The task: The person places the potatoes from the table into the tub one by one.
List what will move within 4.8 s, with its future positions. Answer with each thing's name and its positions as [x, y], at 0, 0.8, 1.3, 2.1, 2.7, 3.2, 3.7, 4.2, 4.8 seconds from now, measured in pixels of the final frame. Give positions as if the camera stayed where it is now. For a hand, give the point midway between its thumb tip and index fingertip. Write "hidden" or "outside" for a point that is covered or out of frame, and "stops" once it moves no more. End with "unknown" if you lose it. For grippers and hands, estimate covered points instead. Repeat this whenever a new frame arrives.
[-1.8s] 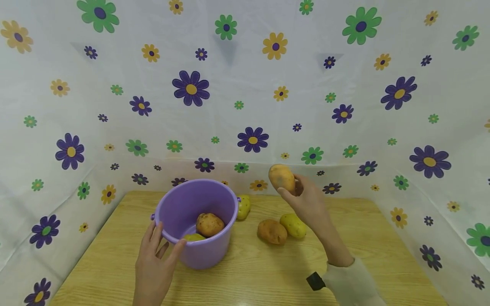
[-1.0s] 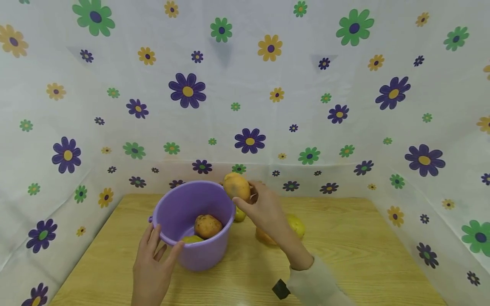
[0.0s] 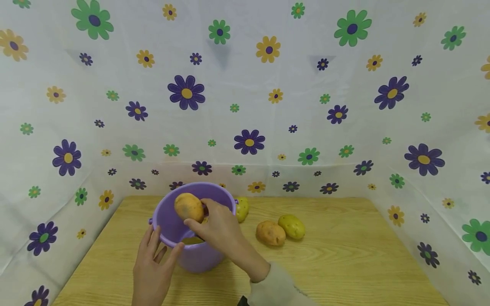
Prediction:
round brown potato: [189, 207] [188, 227] stops
right hand: [196, 209] [192, 214] [198, 210] [225, 198] [255, 194] [281, 195] [303, 197] [309, 201] [302, 219]

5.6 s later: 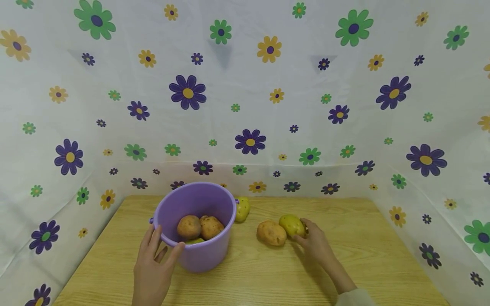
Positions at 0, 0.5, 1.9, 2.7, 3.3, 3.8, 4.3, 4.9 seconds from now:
smooth yellow potato: [292, 226] [292, 226] [296, 225] [303, 204] [307, 183] [308, 166] [303, 169] [280, 173]
right hand: [298, 226] [297, 226] [298, 224] [305, 204] [311, 183] [312, 167] [307, 171] [284, 175]

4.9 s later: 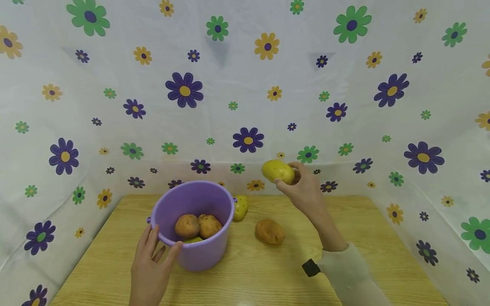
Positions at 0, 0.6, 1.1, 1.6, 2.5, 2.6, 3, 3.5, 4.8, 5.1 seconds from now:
smooth yellow potato: [278, 172] [252, 177] [228, 184] [208, 194] [211, 234] stops
right hand: [282, 174] [256, 178] [234, 185] [214, 194] [217, 198] [220, 197] [229, 195] [242, 193] [277, 193] [281, 194]

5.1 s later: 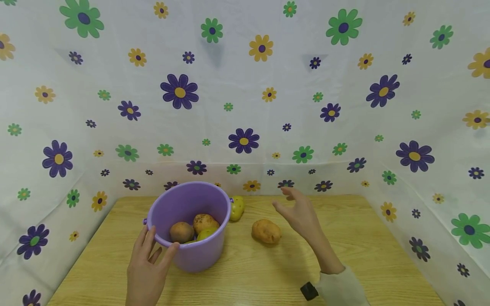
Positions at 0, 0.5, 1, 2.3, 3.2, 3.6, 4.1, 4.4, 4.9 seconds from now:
oblong brown potato: [266, 231] [266, 231] [266, 231] [265, 231] [267, 229] [269, 225] [270, 217] [271, 208] [274, 192]
right hand: [277, 194] [276, 205] [273, 222] [271, 230] [270, 228] [271, 225] [273, 216] [274, 208] [278, 192]

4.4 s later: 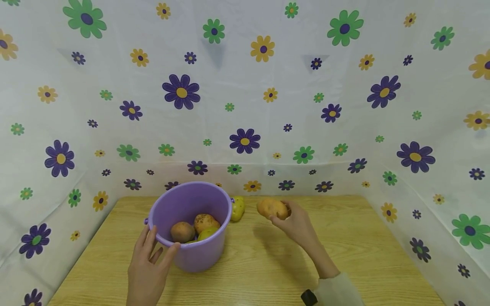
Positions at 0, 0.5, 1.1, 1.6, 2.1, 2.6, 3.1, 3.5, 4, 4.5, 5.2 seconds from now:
oblong brown potato: [273, 208] [276, 192] [276, 177] [275, 177] [260, 180] [232, 188] [207, 194] [194, 194] [195, 212] stops
right hand: [275, 208] [279, 192] [279, 177] [278, 178] [264, 181] [237, 189] [214, 195] [201, 194] [202, 196] [205, 195] [218, 190]

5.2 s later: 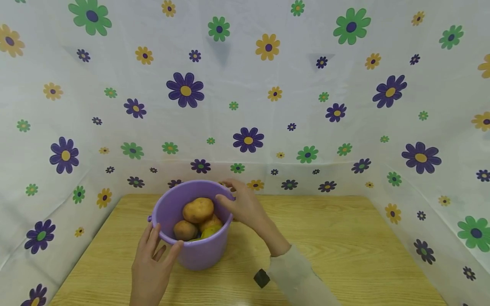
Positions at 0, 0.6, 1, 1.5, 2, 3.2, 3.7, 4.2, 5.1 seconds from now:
spotted yellow potato: [241, 208] [241, 208] [241, 208] [241, 208] [241, 208] [239, 205] [240, 206] [241, 205] [247, 201]
right hand: [221, 188] [240, 184] [247, 185] [248, 194] [247, 204] [240, 205] [240, 205] [240, 205] [249, 201]

